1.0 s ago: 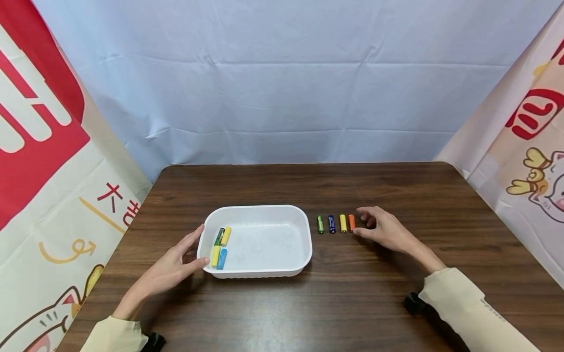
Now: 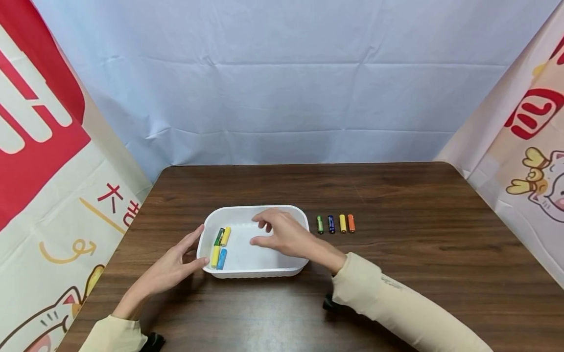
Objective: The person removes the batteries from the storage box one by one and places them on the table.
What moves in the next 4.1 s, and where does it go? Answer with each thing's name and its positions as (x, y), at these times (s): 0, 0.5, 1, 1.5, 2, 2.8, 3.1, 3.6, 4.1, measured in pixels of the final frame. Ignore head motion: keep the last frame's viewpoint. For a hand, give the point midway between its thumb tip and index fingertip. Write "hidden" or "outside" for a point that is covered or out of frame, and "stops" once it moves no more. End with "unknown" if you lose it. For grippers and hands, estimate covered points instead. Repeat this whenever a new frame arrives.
light blue battery: (222, 258) (222, 258) (222, 258) (222, 255) (223, 254) (225, 249) (227, 238) (270, 206) (341, 189)
right hand: (258, 231) (232, 251) (230, 261) (229, 263) (229, 263) (233, 258) (235, 242) (278, 212) (346, 195)

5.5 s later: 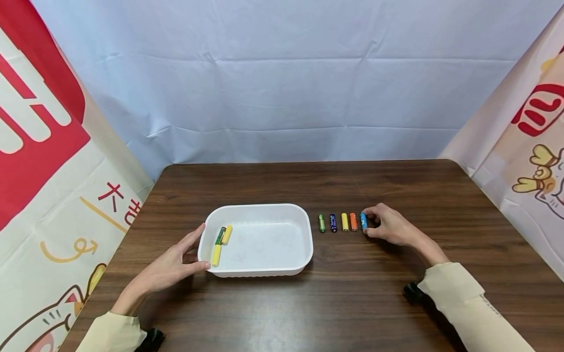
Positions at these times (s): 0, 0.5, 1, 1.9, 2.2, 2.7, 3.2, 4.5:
yellow battery: (227, 234) (227, 234) (227, 234) (227, 234) (227, 234) (226, 234) (227, 234) (380, 203)
right hand: (371, 221) (370, 221) (338, 205) (242, 228) (237, 234) (235, 238) (236, 241) (385, 203)

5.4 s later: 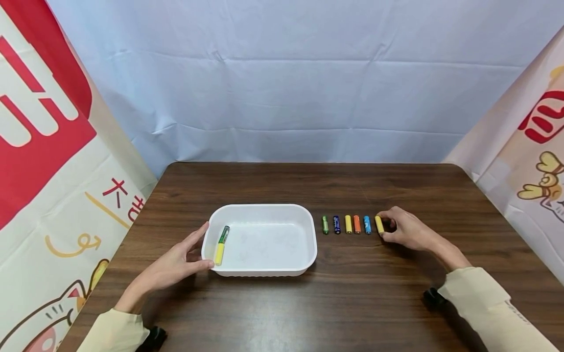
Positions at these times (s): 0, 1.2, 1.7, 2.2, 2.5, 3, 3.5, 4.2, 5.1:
yellow battery: (219, 254) (219, 254) (219, 254) (219, 254) (219, 254) (218, 254) (218, 254) (219, 253) (290, 197)
right hand: (385, 224) (368, 211) (296, 217) (243, 239) (232, 249) (232, 259) (228, 261) (227, 259) (297, 204)

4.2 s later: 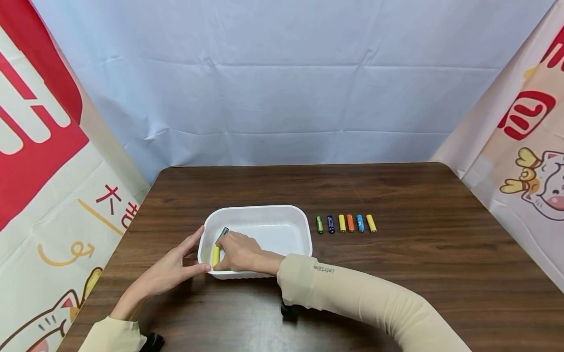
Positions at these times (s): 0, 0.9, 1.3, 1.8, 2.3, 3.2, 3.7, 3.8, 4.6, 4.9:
yellow battery: (216, 255) (285, 197) (356, 185) (383, 208) (383, 220) (380, 222) stops
right hand: (224, 261) (292, 204) (362, 190) (389, 210) (388, 220) (386, 222) (386, 222) (386, 222) (351, 202) (313, 206)

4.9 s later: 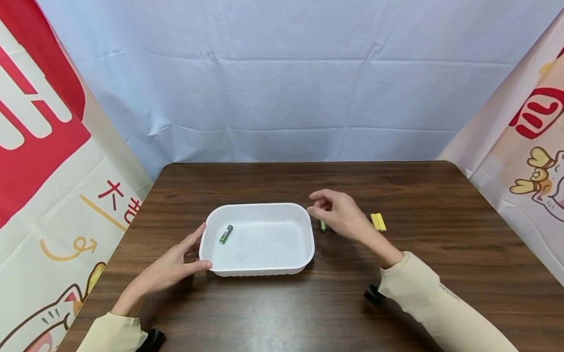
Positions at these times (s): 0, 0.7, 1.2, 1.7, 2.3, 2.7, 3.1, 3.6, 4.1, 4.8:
dark green battery: (227, 234) (227, 234) (227, 234) (227, 234) (219, 238) (218, 238) (220, 237) (218, 230) (258, 196) (371, 180)
right hand: (315, 204) (256, 231) (248, 237) (240, 243) (232, 245) (228, 245) (229, 245) (229, 237) (267, 201) (375, 183)

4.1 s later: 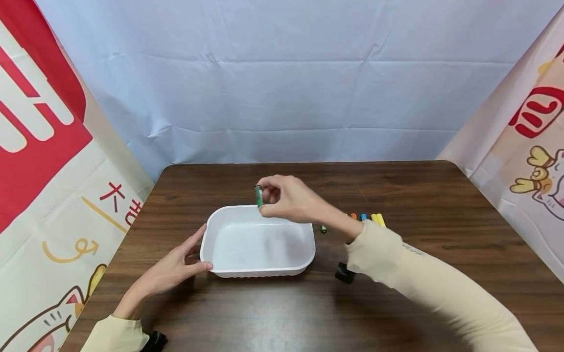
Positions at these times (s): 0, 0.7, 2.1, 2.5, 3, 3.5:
dark green battery: (259, 197) (372, 180) (391, 222) stops
right hand: (268, 201) (376, 183) (396, 221) stops

